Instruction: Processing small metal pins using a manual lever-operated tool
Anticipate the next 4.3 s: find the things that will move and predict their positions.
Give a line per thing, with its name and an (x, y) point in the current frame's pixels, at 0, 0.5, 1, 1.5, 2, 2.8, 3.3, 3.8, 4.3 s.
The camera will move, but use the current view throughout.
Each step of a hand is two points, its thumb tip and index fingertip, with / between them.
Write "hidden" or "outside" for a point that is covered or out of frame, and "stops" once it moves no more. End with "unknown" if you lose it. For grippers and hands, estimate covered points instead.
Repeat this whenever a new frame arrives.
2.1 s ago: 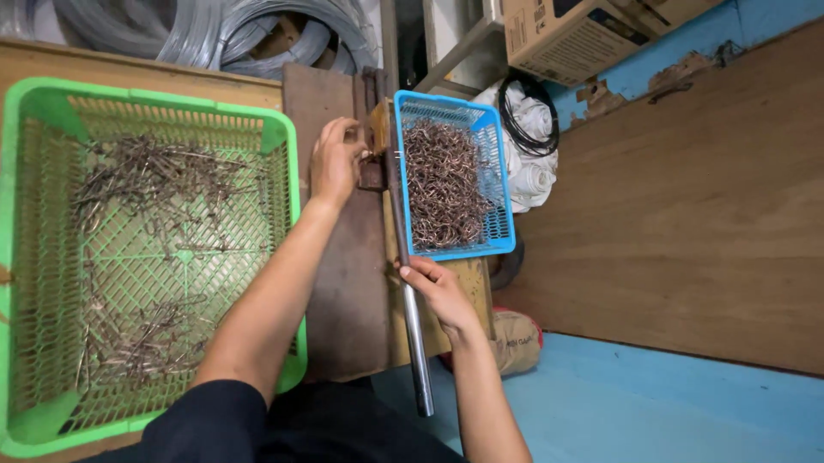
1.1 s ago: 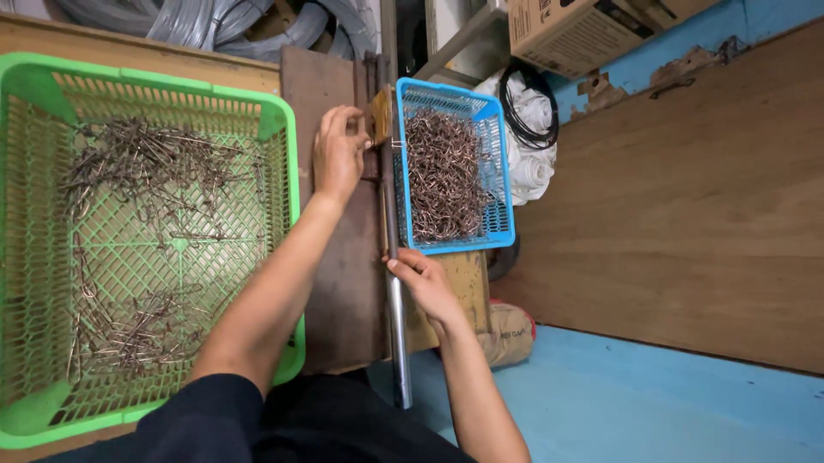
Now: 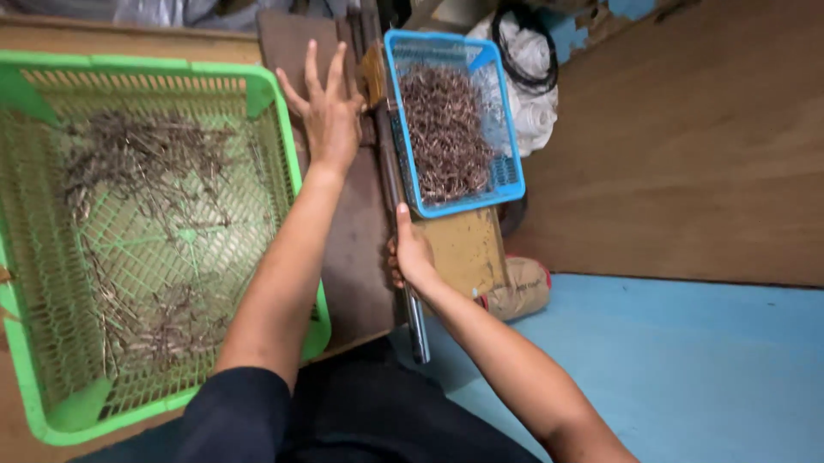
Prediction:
long metal lever with chrome handle: (398, 221) (395, 217) (397, 220) (399, 223) (438, 199) (393, 221) stops
small looped metal pin: (376, 107) (372, 107) (373, 109) (371, 110) (372, 112) (342, 124) (404, 162) (469, 154) hidden
left hand: (365, 102)/(362, 83) (367, 103)/(365, 109) (362, 104)/(366, 106) (364, 110)/(361, 108) (368, 111)/(364, 93) (335, 136)/(328, 132) (391, 173)/(391, 163) (463, 156)/(463, 151) (458, 135)/(460, 124)
right hand: (406, 203)/(395, 250) (404, 208)/(394, 252) (404, 207)/(395, 252) (413, 212)/(391, 233) (468, 170)/(428, 193) (402, 208)/(387, 225) (419, 162)/(425, 152) (481, 157)/(481, 157) (506, 170)/(507, 171)

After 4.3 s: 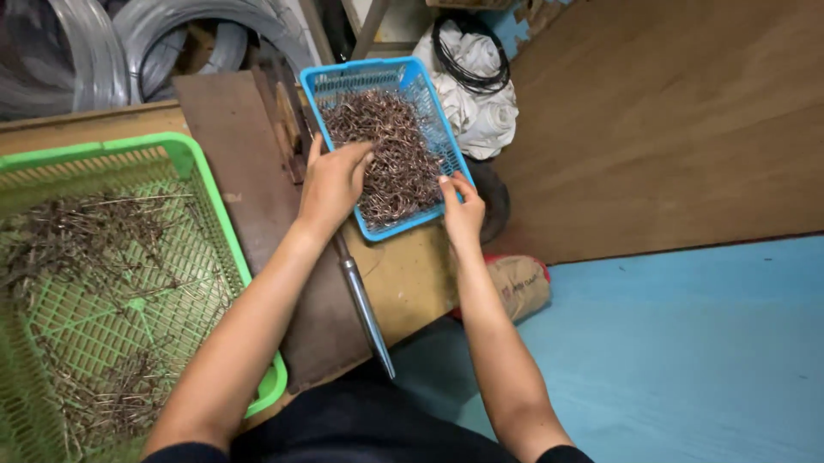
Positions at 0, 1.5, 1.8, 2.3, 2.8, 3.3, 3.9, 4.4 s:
small looped metal pin: hidden hidden hidden hidden (138, 324) (177, 297) (207, 256) (258, 211)
left hand: (374, 158)/(375, 147) (147, 338)/(139, 326) (130, 343)/(126, 329) (125, 342)/(120, 327) (132, 338)/(120, 323) (168, 310)/(159, 292) (190, 272)/(183, 263) (233, 224)/(230, 215)
right hand: (440, 179)/(443, 180) (168, 324)/(162, 318) (162, 317)/(150, 310) (176, 310)/(176, 300) (151, 315)/(143, 296) (179, 285)/(186, 276) (225, 240)/(230, 241) (308, 209)/(314, 208)

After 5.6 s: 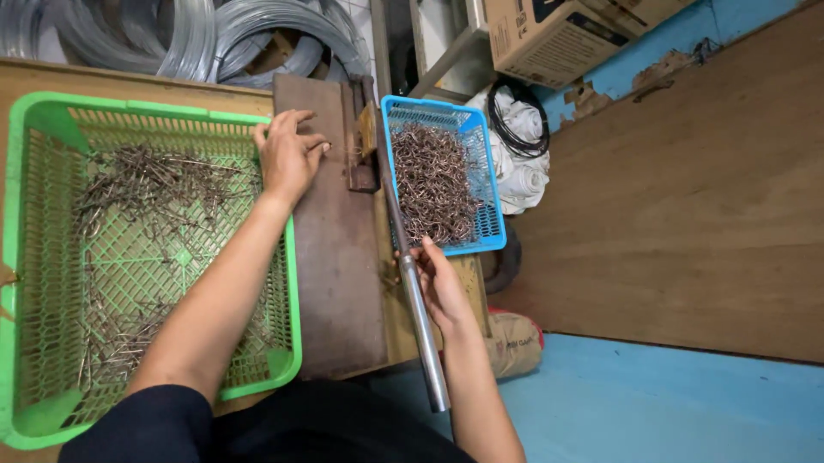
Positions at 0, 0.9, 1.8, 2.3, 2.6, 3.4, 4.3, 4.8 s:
long metal lever with chrome handle: (403, 248) (400, 250) (386, 258) (388, 256) (379, 255) (383, 256) (376, 249) (377, 247)
small looped metal pin: (333, 147) (351, 153) (363, 152) (366, 152) (364, 151) (369, 155) (362, 150) (362, 149)
left hand: (325, 148)/(326, 142) (337, 153)/(337, 148) (352, 144)/(346, 116) (354, 144)/(351, 116) (352, 145)/(348, 109) (355, 151)/(354, 150) (356, 139)/(355, 117) (357, 142)/(355, 142)
right hand: (423, 236)/(407, 249) (418, 241)/(406, 253) (388, 253)/(385, 259) (389, 253)/(387, 260) (386, 255)/(384, 264) (389, 252)/(362, 280) (385, 242)/(371, 286) (383, 245)/(375, 290)

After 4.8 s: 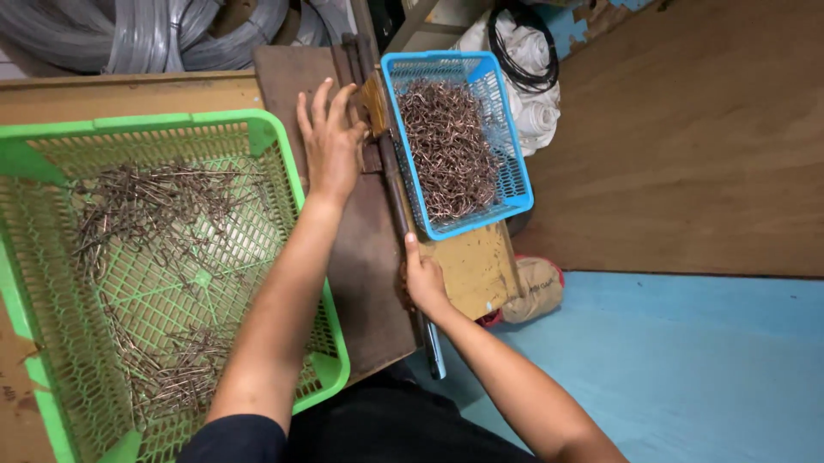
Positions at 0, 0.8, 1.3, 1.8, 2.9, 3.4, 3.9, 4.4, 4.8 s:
long metal lever with chrome handle: (406, 239) (407, 243) (441, 236) (450, 232) (407, 249) stops
small looped metal pin: (373, 132) (374, 135) (373, 141) (381, 151) (358, 168) (476, 191) (501, 148) hidden hidden
left hand: (366, 125)/(364, 125) (368, 133)/(367, 130) (359, 140)/(360, 130) (374, 151)/(373, 144) (345, 180)/(337, 172) (462, 194)/(463, 187) (496, 151)/(495, 143) (504, 135)/(504, 133) (370, 208)/(375, 201)
right hand: (411, 235)/(409, 283) (408, 243)/(405, 259) (457, 217)/(444, 237) (451, 211)/(444, 219) (416, 246)/(418, 251) (490, 194)/(494, 187) (509, 148)/(512, 153) (534, 151)/(534, 154) (419, 176)/(425, 161)

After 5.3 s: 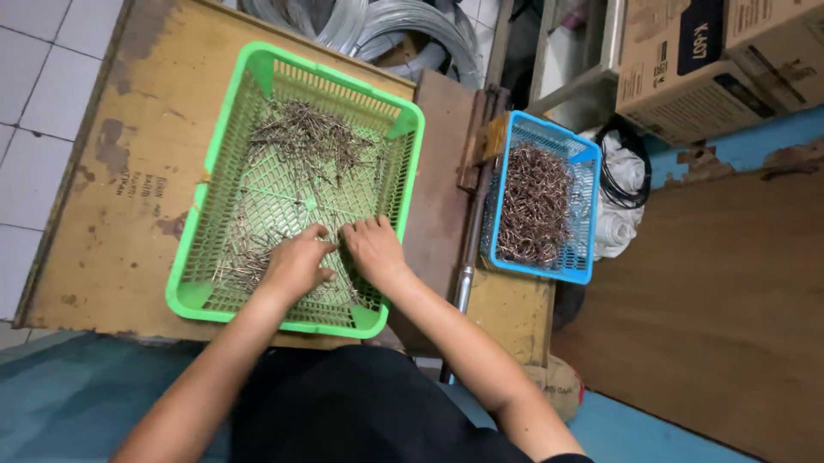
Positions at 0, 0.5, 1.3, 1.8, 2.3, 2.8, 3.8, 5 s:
long metal lever with chrome handle: (470, 257) (470, 257) (470, 257) (470, 257) (470, 257) (470, 257) (468, 261) (503, 251)
small looped metal pin: hidden hidden hidden (357, 242) (353, 239) (448, 216) (461, 171) (459, 147)
left hand: (334, 277)/(335, 254) (331, 250)/(331, 248) (339, 230)/(338, 224) (346, 244)/(350, 232) (349, 240)/(353, 229) (419, 227)/(428, 219) (443, 168)/(444, 163) (451, 144)/(449, 139)
right hand: (351, 244)/(351, 235) (342, 283)/(348, 276) (330, 268)/(337, 267) (366, 242)/(370, 230) (354, 247)/(354, 239) (437, 219)/(433, 222) (469, 256)/(460, 259) (530, 247)/(505, 258)

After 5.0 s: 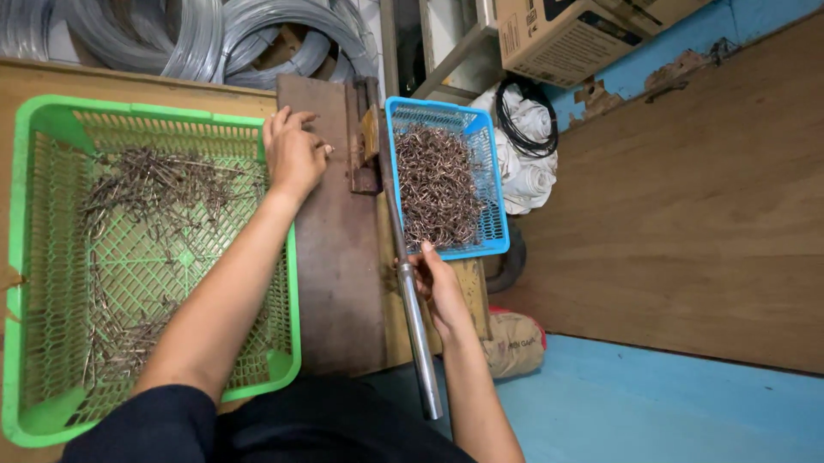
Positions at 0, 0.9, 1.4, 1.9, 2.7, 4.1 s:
long metal lever with chrome handle: (402, 255) (402, 253) (387, 260) (383, 257) (376, 253) (373, 245)
small looped metal pin: (339, 150) (370, 158) stops
left hand: (329, 150)/(325, 145) (361, 158)/(359, 153) stops
right hand: (426, 243)/(407, 259) (422, 242)/(405, 259) (394, 261)/(389, 270) (389, 259)/(383, 266) (387, 254)/(373, 296) (387, 263)/(374, 274)

